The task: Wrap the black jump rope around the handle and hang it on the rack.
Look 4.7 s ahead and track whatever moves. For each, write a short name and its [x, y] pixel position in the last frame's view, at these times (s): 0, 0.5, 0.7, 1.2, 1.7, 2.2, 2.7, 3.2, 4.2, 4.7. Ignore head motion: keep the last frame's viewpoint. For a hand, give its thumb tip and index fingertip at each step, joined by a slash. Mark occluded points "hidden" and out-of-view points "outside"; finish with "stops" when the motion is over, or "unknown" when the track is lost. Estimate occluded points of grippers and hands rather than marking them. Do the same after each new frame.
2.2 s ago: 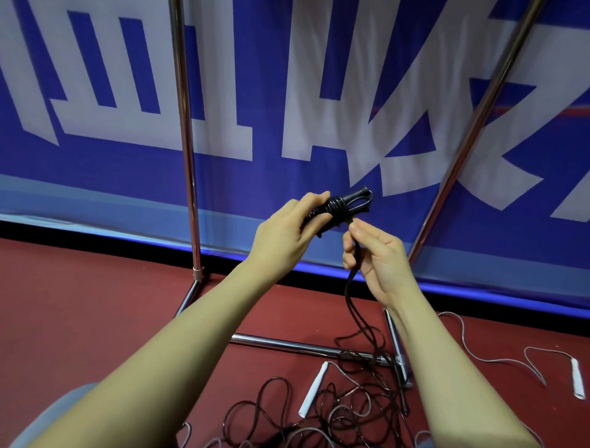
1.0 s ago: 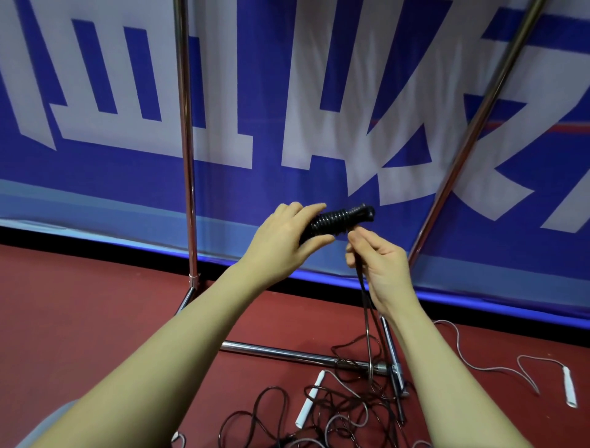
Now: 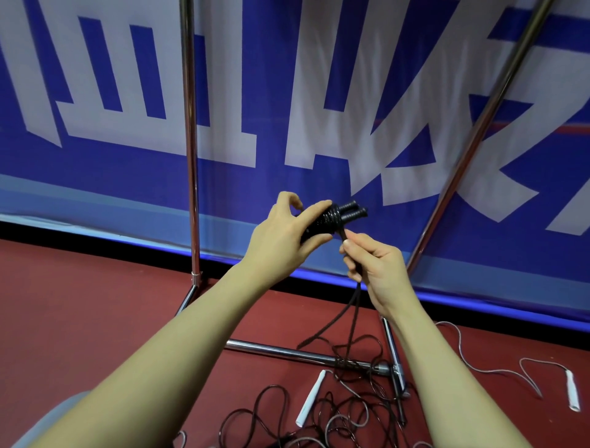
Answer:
black jump rope: [326, 220] [324, 239] [327, 237] [333, 224] [341, 212] [337, 223] [338, 218] [344, 224] [339, 220] [331, 224]
left hand: [329, 232]/[325, 198] [340, 255]/[325, 214] [336, 250]/[333, 221] [327, 230]/[336, 197] [330, 225]/[335, 190] [343, 241]/[338, 197] [341, 229]/[337, 194] [346, 236]/[337, 199] [341, 238]/[339, 196] [337, 234]/[330, 207]
right hand: [343, 244]/[337, 233] [343, 248]/[340, 245] [346, 244]/[341, 233] [353, 240]/[353, 221] [355, 236]/[351, 216] [355, 235]/[350, 239] [354, 236]/[347, 232] [357, 229]/[354, 244] [355, 238]/[349, 227] [351, 237]/[347, 241]

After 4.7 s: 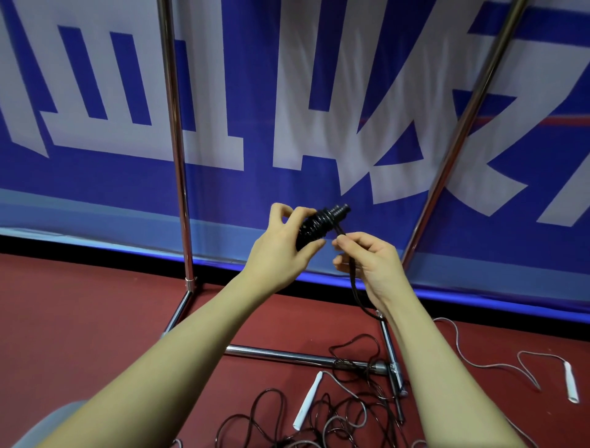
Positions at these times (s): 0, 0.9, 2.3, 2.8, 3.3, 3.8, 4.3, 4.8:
black jump rope: [316, 225] [322, 220] [331, 222] [335, 218] [322, 216] [326, 224] [334, 219] [323, 217]
left hand: [322, 235]/[314, 208] [319, 236]/[313, 196] [330, 238]/[323, 200] [328, 231]/[337, 195] [316, 233]/[311, 195] [331, 242]/[323, 206] [330, 230]/[331, 204] [321, 229]/[315, 195]
right hand: [336, 238]/[332, 241] [339, 238]/[332, 233] [345, 224]/[341, 237] [346, 233]/[338, 225] [338, 240]/[334, 231] [343, 238]/[339, 219] [345, 230]/[336, 237] [339, 240]/[328, 235]

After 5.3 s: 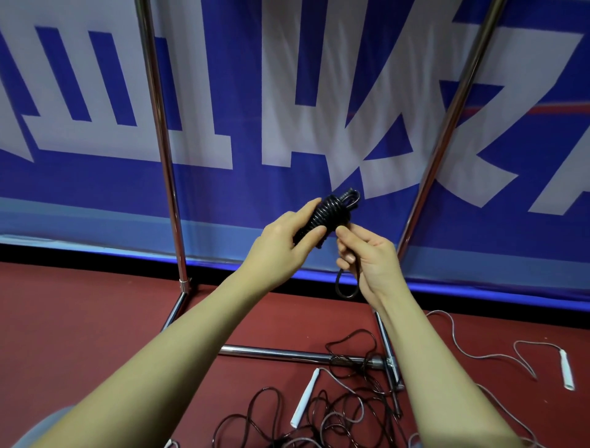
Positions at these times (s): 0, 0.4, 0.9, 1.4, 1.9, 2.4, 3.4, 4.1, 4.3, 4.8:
black jump rope: [324, 215] [317, 206] [320, 219] [304, 216] [308, 213] [323, 220] [305, 211] [316, 221] [319, 218] [328, 218]
left hand: [326, 228]/[325, 196] [316, 227]/[303, 175] [323, 237]/[320, 196] [311, 228]/[319, 196] [306, 224]/[308, 196] [329, 238]/[320, 190] [311, 227]/[315, 196] [332, 237]/[318, 188] [324, 229]/[312, 190] [326, 230]/[320, 195]
right hand: [334, 230]/[328, 226] [330, 229]/[322, 216] [331, 232]/[324, 222] [329, 226]/[316, 234] [329, 229]/[329, 233] [341, 224]/[343, 214] [333, 226]/[339, 228] [352, 216]/[350, 216] [354, 216]/[355, 218] [348, 221]/[347, 221]

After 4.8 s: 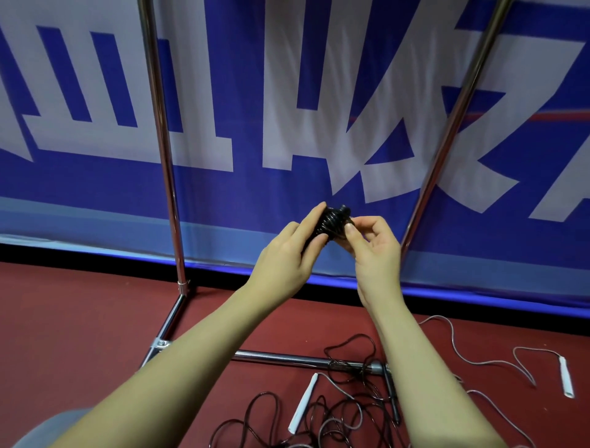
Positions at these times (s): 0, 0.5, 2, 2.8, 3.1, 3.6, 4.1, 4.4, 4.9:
black jump rope: [329, 223] [325, 229] [332, 223] [330, 231] [328, 235] [324, 233] [327, 242] [324, 234] [322, 235]
left hand: [327, 235]/[322, 200] [331, 234]/[328, 213] [325, 225]/[329, 215] [325, 242]/[339, 222] [317, 247]/[341, 227] [315, 243]/[334, 229] [310, 249]/[331, 235] [309, 241]/[325, 230] [309, 244]/[323, 230]
right hand: [349, 226]/[348, 226] [351, 225]/[354, 223] [351, 227]/[341, 217] [346, 231]/[350, 231] [347, 235]/[352, 235] [343, 230]/[344, 234] [341, 240]/[344, 242] [339, 229]/[335, 231] [335, 233]/[333, 234]

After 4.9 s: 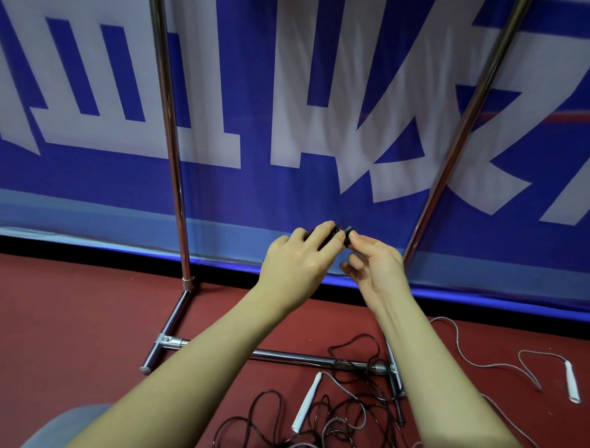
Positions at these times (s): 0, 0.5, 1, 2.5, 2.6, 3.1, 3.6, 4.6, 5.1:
left hand: [319, 244]/[334, 230] [324, 240]/[332, 229] [321, 245]/[329, 231] [332, 237]/[336, 217] [328, 236]/[334, 218] [329, 252]/[338, 227] [325, 247]/[338, 224] [331, 245]/[329, 214] [333, 244]/[338, 212]

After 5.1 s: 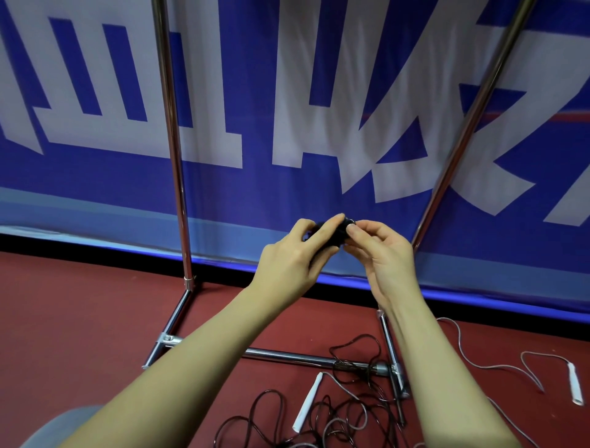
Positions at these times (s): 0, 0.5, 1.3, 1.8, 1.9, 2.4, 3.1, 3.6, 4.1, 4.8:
black jump rope: [334, 235] [328, 237] [336, 241] [330, 243] [329, 243] [329, 240] [319, 244] [319, 238] [326, 234] [307, 227]
left hand: [334, 245]/[339, 213] [329, 245]/[335, 218] [342, 256]/[333, 211] [335, 254]/[328, 205] [334, 252]/[327, 206] [331, 245]/[324, 215] [321, 246]/[314, 214] [324, 247]/[308, 212] [333, 244]/[317, 204] [309, 234]/[293, 187]
right hand: [348, 228]/[352, 227] [345, 234]/[344, 231] [352, 239]/[353, 237] [355, 246]/[361, 248] [354, 242]/[357, 244] [347, 231]/[349, 227] [349, 231]/[347, 224] [343, 224]/[339, 226] [361, 201]/[353, 200] [343, 182]/[331, 181]

